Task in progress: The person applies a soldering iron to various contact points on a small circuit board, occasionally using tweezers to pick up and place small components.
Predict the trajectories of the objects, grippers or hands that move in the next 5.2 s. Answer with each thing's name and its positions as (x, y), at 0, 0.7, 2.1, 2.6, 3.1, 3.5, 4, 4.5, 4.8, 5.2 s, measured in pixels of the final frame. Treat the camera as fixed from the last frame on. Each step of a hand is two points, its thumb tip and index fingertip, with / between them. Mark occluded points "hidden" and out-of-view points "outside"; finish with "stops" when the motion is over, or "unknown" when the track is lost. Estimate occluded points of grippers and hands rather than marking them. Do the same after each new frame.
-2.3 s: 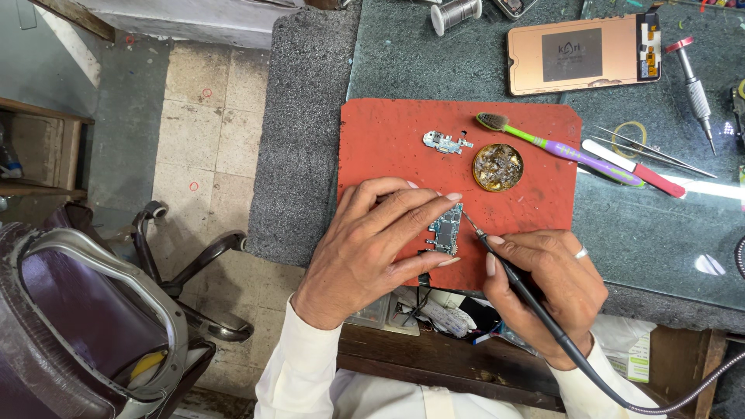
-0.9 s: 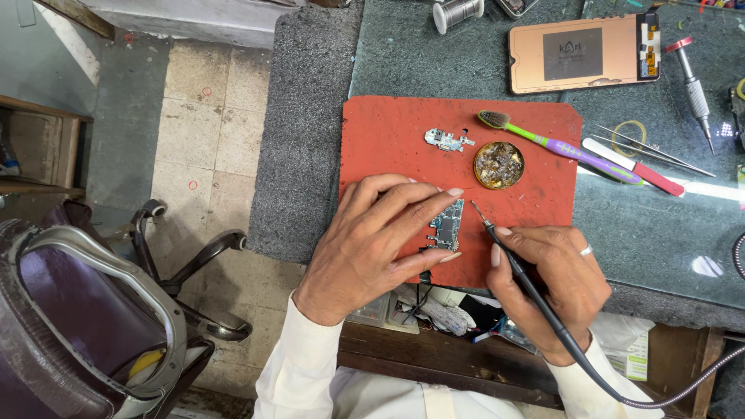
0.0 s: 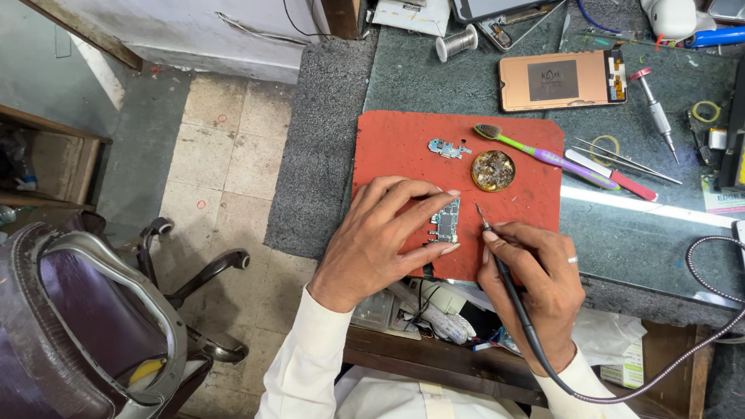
black soldering iron: (510, 285) (506, 288) (535, 300) (495, 270) (506, 304) (500, 301) (496, 297) stops
flat metal pry tool with red grip: (613, 176) (613, 176) (613, 176) (613, 176) (617, 165) (631, 178) (661, 167) outside (595, 197) (579, 194)
silver tweezers: (627, 163) (627, 163) (627, 163) (627, 163) (629, 154) (631, 163) (650, 174) (644, 148) stops
yellow rubber band: (604, 149) (604, 149) (604, 149) (604, 149) (604, 149) (604, 149) (643, 142) (686, 160) stops
left hand: (450, 250)/(451, 194) (446, 248)/(448, 193) (540, 305)/(538, 291) (501, 273)/(511, 260) (510, 304)/(523, 292) (503, 303)/(519, 289) (497, 302)/(516, 289) stops
right hand: (486, 249)/(490, 238) (487, 267)/(484, 246) (538, 295)/(540, 266) (552, 371)/(548, 359) (645, 189)/(660, 170) (649, 192)/(671, 181) (661, 197)/(687, 167) outside (615, 197)/(622, 187) (572, 196)/(581, 200)

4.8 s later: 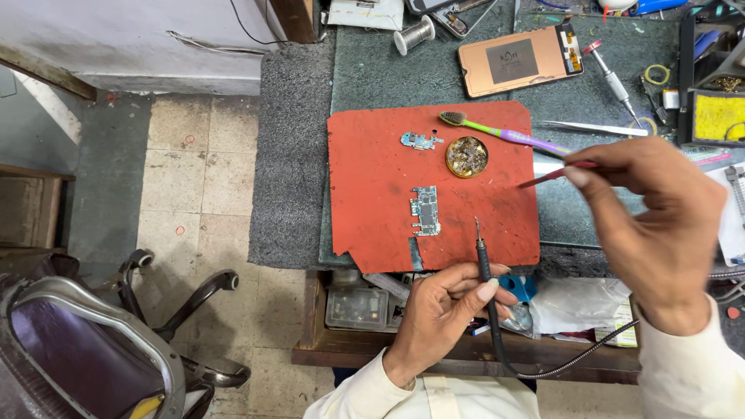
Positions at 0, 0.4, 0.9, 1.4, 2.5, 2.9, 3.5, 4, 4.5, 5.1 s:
flat metal pry tool with red grip: (565, 171) (550, 170) (571, 185) (566, 210) (537, 193) (533, 190) (530, 196) (536, 185) (530, 190) (536, 185)
left hand: (488, 286)/(504, 271) (488, 285)/(502, 271) (489, 287)/(501, 285) (491, 288)/(499, 290) (492, 290)/(496, 288) (493, 291)/(497, 290) (486, 283)/(502, 286) (484, 280)/(500, 283) (484, 281)/(500, 284) (489, 285)/(496, 288)
right hand: (579, 167)/(584, 158) (542, 173)/(551, 175) (573, 202)/(575, 168) (554, 228)/(544, 220) (522, 210)/(525, 201) (524, 208)/(529, 197) (518, 214)/(518, 203) (522, 205)/(522, 195) (518, 207)/(516, 195) (524, 203)/(523, 194)

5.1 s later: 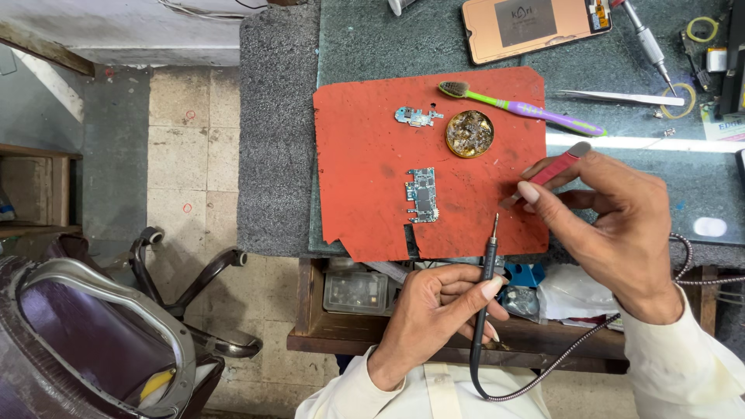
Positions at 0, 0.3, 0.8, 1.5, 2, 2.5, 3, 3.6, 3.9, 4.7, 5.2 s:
flat metal pry tool with red grip: (546, 175) (547, 176) (541, 183) (532, 182) (529, 180) (532, 176) (532, 174) (535, 174) (527, 179) (542, 175) (562, 171)
left hand: (491, 283)/(500, 284) (492, 285)/(498, 284) (476, 275)/(505, 287) (470, 280)/(493, 297) (471, 281)/(493, 298) (467, 279)/(490, 297) (467, 280)/(489, 296) (466, 280)/(489, 296) (467, 279)/(489, 295) (465, 279)/(488, 296) (476, 281)/(492, 296)
right hand: (531, 195)/(530, 183) (532, 198)/(531, 182) (525, 204)/(525, 183) (520, 200)/(522, 187) (517, 196)/(514, 176) (522, 195)/(519, 185) (524, 193)/(521, 179) (525, 192)/(522, 180) (519, 196)/(517, 182) (526, 194)/(526, 182) (543, 182)/(546, 175)

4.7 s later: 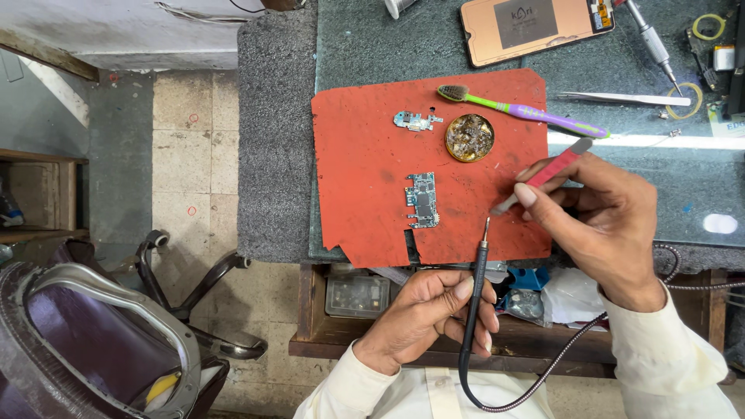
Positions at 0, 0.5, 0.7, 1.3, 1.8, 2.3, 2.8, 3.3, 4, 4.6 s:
black soldering iron: (477, 291) (481, 291) (486, 290) (492, 289) (500, 290) stops
flat metal pry tool with red grip: (541, 177) (561, 173) (576, 185) (567, 195) (570, 194) (569, 193) (574, 195) (576, 194) (573, 183) (611, 159)
left hand: (465, 282)/(489, 298) (476, 284)/(493, 299) (486, 286)/(497, 297) (498, 287)/(503, 301) (513, 290)/(516, 303) (512, 285)/(512, 297) (509, 284)/(516, 294) (510, 287)/(517, 299) (523, 288)/(524, 295) (517, 290)/(520, 297)
right hand: (525, 196)/(525, 185) (542, 185)/(545, 177) (555, 199)/(561, 191) (548, 210)/(555, 195) (547, 209)/(553, 197) (546, 206)/(552, 193) (549, 207)/(552, 197) (548, 206)/(552, 195) (551, 198)/(555, 188) (589, 174)/(609, 141)

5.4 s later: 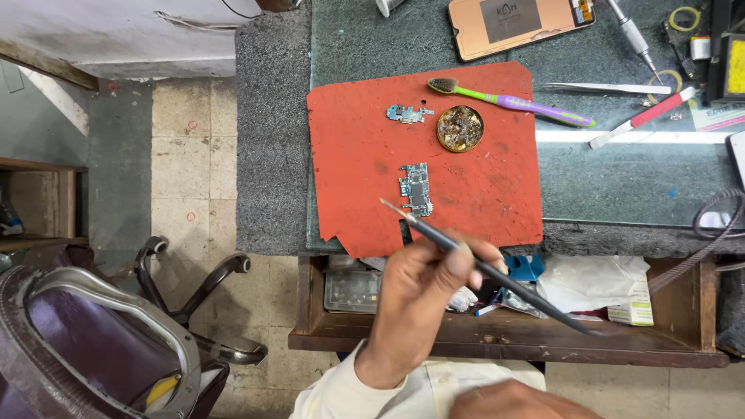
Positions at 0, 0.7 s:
black soldering iron: (456, 248) (586, 242)
left hand: (467, 257)/(489, 258) (474, 283)/(484, 271)
right hand: outside (598, 278)/(580, 225)

